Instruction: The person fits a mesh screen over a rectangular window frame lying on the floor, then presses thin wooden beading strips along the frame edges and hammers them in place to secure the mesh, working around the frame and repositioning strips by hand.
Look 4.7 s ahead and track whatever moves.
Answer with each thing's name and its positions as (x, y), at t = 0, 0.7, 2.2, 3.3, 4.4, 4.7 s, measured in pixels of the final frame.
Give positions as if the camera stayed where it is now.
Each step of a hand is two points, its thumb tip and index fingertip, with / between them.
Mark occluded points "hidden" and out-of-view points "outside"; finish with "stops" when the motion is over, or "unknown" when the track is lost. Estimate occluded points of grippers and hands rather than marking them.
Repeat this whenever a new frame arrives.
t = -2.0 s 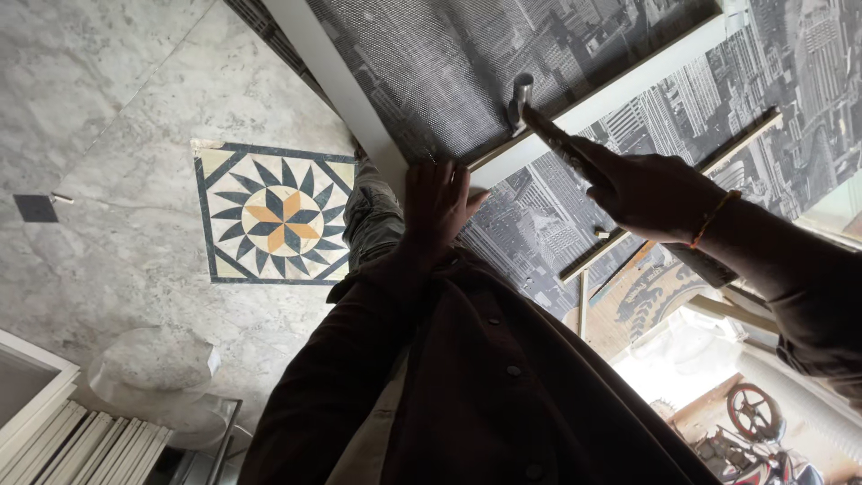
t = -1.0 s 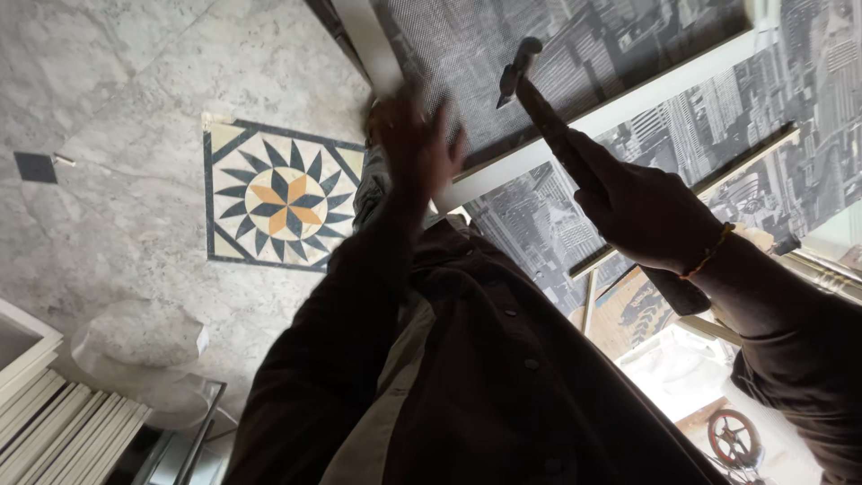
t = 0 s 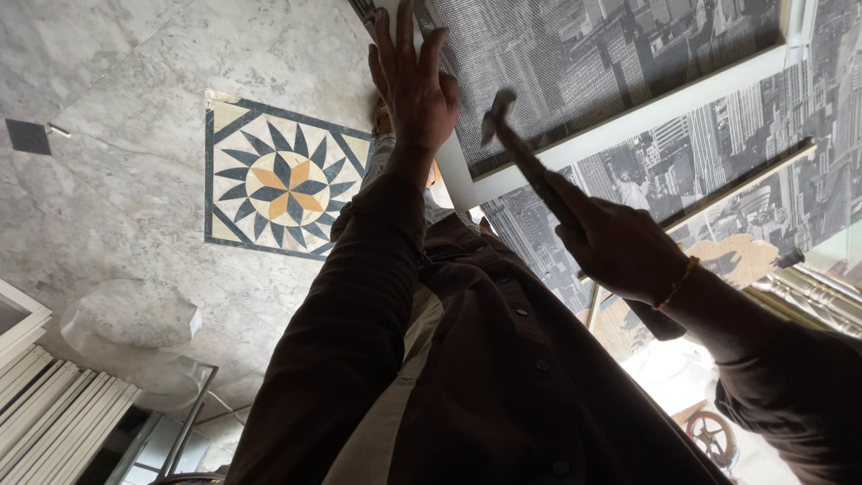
claw hammer: (563, 205) (646, 197) (608, 206) (655, 177) (781, 126) (740, 136)
left hand: (437, 73)/(444, 28) (494, 133)/(487, 104) (524, 185)/(505, 160) (576, 168)/(563, 135) (658, 132)/(648, 110) (657, 137)/(649, 110)
right hand: (559, 228)/(550, 166) (611, 239)/(625, 213) (589, 215)/(604, 201) (636, 181)/(653, 137) (752, 143)/(795, 111) (721, 143)/(752, 100)

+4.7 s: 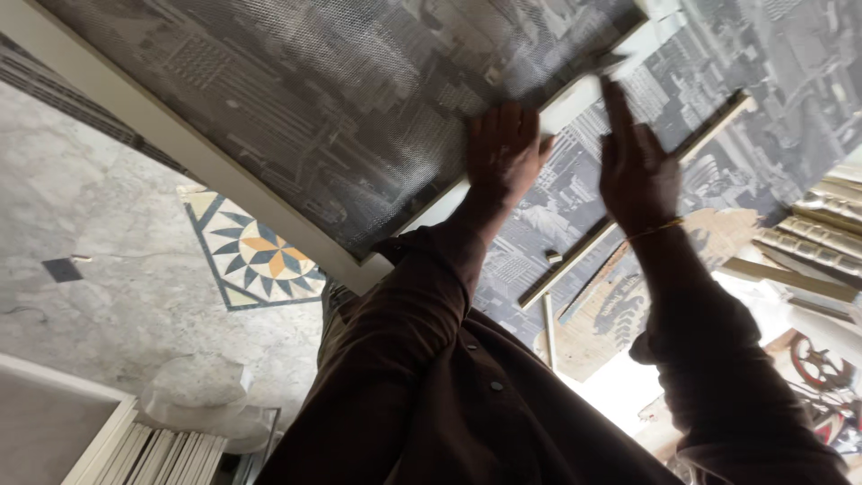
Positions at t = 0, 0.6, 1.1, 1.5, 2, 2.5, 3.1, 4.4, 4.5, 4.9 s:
claw hammer: (622, 128) (715, 76) (723, 131) (646, 85) (627, 90) (623, 73) (539, 207) (467, 277) (468, 265) (596, 266)
left hand: (550, 140)/(526, 119) (575, 117)/(555, 90) (548, 143)/(530, 110) (534, 154)/(511, 124) (535, 154)/(510, 128) (537, 154)/(514, 129) (454, 227)/(431, 203) (430, 257)/(405, 243) (430, 259)/(405, 245) (433, 248)/(415, 222)
right hand: (608, 137)/(618, 89) (688, 83)/(727, 36) (698, 132)/(719, 82) (656, 126)/(637, 58) (641, 112)/(610, 54) (635, 106)/(617, 41) (537, 222)/(513, 169) (460, 286)/(444, 239) (464, 281)/(449, 229) (558, 304)/(582, 282)

